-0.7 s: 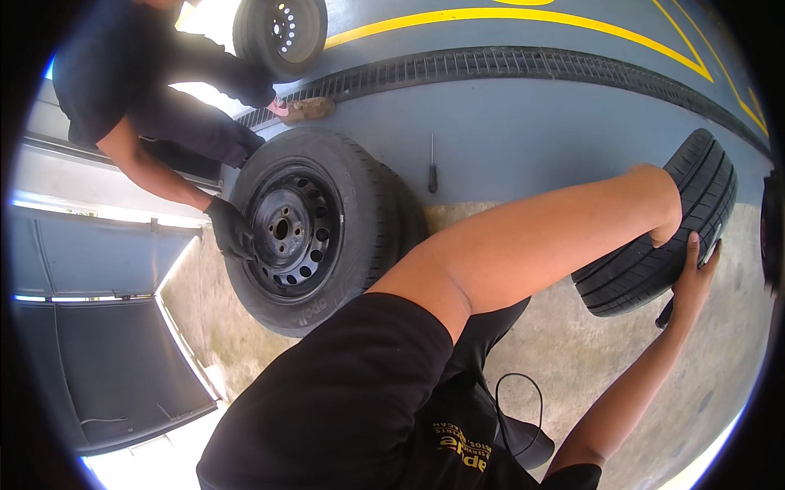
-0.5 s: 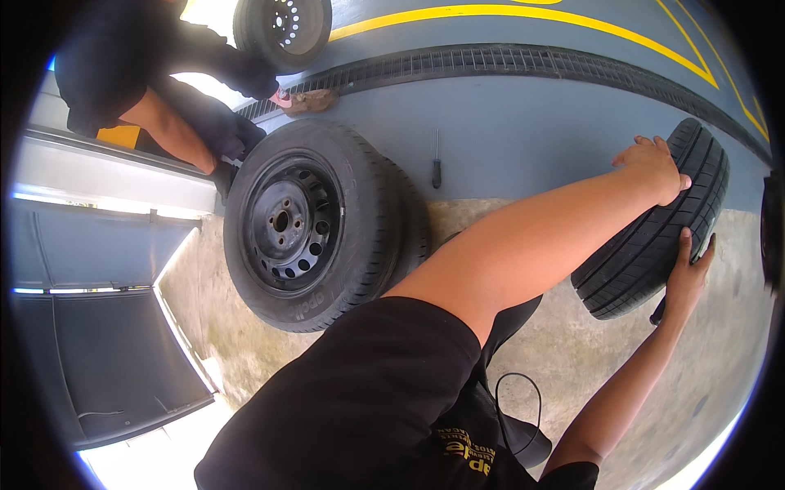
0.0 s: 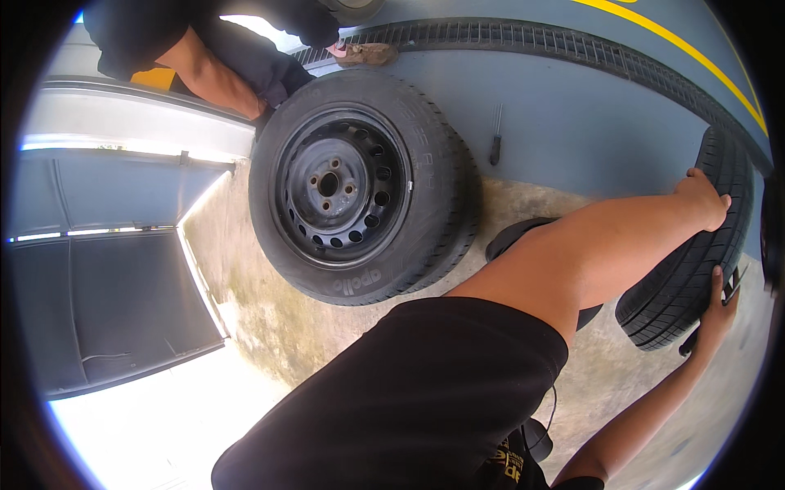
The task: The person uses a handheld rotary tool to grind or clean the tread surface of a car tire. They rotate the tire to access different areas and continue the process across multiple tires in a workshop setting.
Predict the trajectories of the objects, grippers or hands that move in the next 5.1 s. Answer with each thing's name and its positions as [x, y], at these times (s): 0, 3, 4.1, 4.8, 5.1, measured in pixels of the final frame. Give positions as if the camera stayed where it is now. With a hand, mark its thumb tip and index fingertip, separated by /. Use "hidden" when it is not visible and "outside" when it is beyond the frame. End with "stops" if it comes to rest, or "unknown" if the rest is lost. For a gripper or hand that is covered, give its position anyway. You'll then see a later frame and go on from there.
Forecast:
black car tire on steel rim: [689, 255] hidden [708, 281] [708, 294] [706, 335]
black-handled screwdriver: [695, 336] hidden [666, 373] [613, 396] [617, 417]
left hand: [720, 200]/[682, 171] [476, 183]/[474, 179] [692, 159]/[675, 165] [737, 264]/[714, 242] [734, 322]/[724, 285]

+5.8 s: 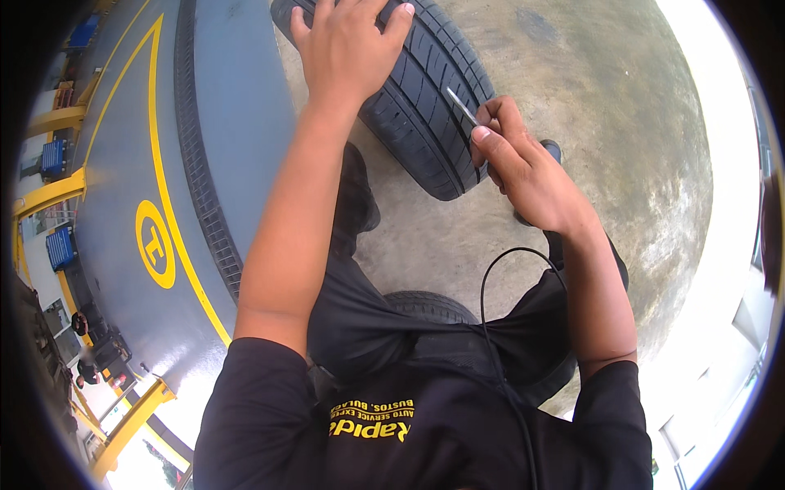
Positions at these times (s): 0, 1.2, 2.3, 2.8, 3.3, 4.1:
black car tire on steel rim: [411, 92] [446, 136] [464, 124] [459, 122] [452, 125] [434, 130]
black-handled screwdriver: [500, 157] [521, 233] [539, 174] [522, 239] [579, 191] [566, 155]
left hand: [408, 4]/outside [445, 34]/outside [456, 66]/[464, 29] [452, 57]/[460, 26] [453, 61]/[467, 42] [454, 29]/[466, 48]
right hand: [486, 127]/[486, 135] [491, 148]/[480, 158] [541, 89]/[529, 90] [493, 164]/[485, 160] [557, 103]/[547, 117] [551, 125]/[510, 63]

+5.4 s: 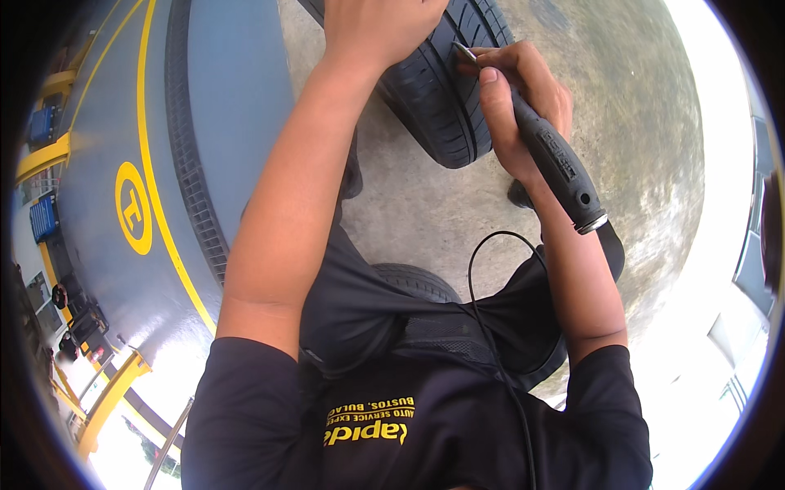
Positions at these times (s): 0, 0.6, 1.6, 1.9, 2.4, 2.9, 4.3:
black car tire on steel rim: [435, 73] [432, 81] [474, 87] [456, 78] [443, 99] [482, 105] [427, 51]
black-handled screwdriver: [537, 135] [534, 127] [598, 94] [564, 108] [579, 93] [582, 59] [580, 124]
left hand: outside outside outside outside outside [483, 15]/outside outside
right hand: [484, 75]/[486, 65] [483, 61]/[491, 55] [531, 59]/[512, 63] [501, 44]/[494, 48] [516, 46]/[502, 65] [523, 44]/[504, 67] [523, 69]/[503, 79]

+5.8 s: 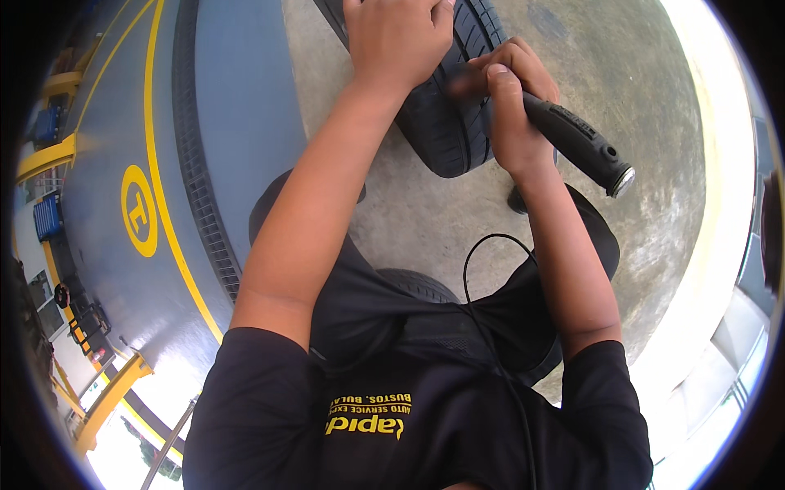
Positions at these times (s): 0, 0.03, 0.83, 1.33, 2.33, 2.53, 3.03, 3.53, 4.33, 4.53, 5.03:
black car tire on steel rim: [442, 86] [440, 90] [443, 94] [445, 97] [461, 108] [454, 93] [439, 99] [466, 111] [438, 81] stops
black-handled screwdriver: [549, 122] [538, 141] [557, 68] [570, 96] [502, 97] [592, 106] [518, 151] [547, 127] [584, 95] [567, 103] [561, 150]
right hand: [493, 73]/[481, 82] [490, 78]/[482, 87] [499, 66]/[492, 98] [512, 50]/[493, 70] [506, 60]/[498, 87] [530, 57]/[515, 75] [494, 77]/[501, 87] [516, 45]/[504, 70] [526, 47]/[509, 62] [513, 58]/[510, 74] [522, 97]/[517, 107]

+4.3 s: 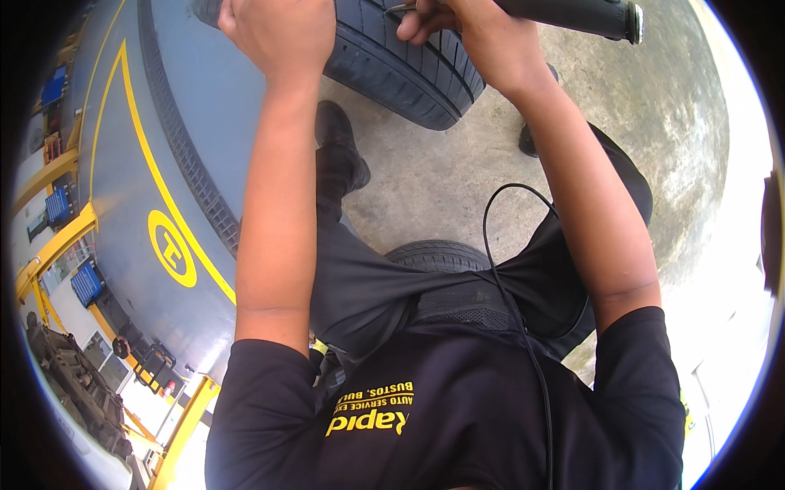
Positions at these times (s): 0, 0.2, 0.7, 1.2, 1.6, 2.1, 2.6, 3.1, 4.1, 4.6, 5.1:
black car tire on steel rim: [368, 51] [368, 55] [372, 50] [376, 45] [368, 51] [375, 57] [371, 52] [365, 54] [371, 56] [374, 57] [390, 60]
black-handled screwdriver: [534, 7] [511, 24] [522, 84] [551, 56] [514, 69] [513, 90] [516, 83] [491, 102] [502, 86] [502, 76] [535, 51]
right hand: outside/[423, 3] outside/[427, 15] [447, 36]/[452, 49] [475, 23]/[465, 43] [438, 15]/[436, 35] [434, 57]/[436, 64] [435, 31]/[441, 44] [426, 37]/[432, 50] [430, 29]/[438, 44] [425, 19]/[434, 36] [456, 23]/[461, 49]

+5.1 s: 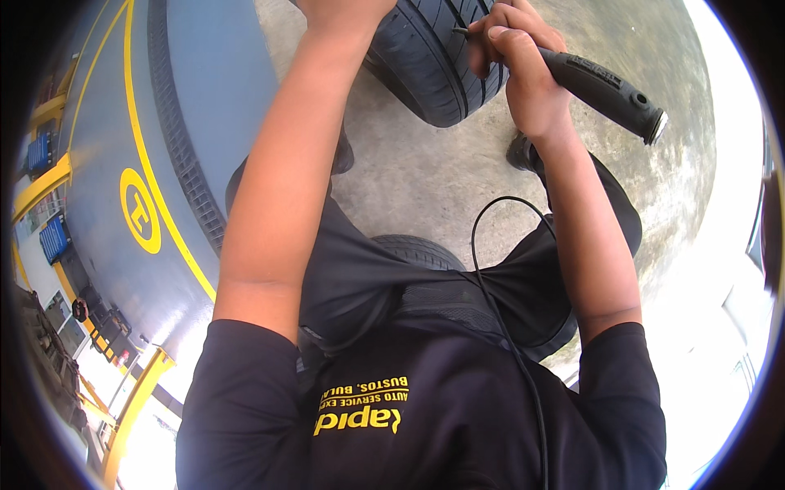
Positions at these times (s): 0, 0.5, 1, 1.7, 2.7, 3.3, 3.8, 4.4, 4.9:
black car tire on steel rim: [415, 47] [404, 34] [370, 5] [380, 13] [367, 3] [372, 3] [386, 22] [383, 5] [370, 8]
black-handled screwdriver: [567, 71] [508, 33] [543, 62] [498, 100] [556, 46] [472, 106] [521, 70] [587, 33] [509, 68]
right hand: [500, 26]/[495, 52] [455, 52]/[467, 78] outside/[460, 11] [444, 39]/[451, 34] outside/[472, 22] [431, 45]/[450, 35] [461, 25]/[462, 27] outside/[507, 14] [437, 17]/[444, 16]

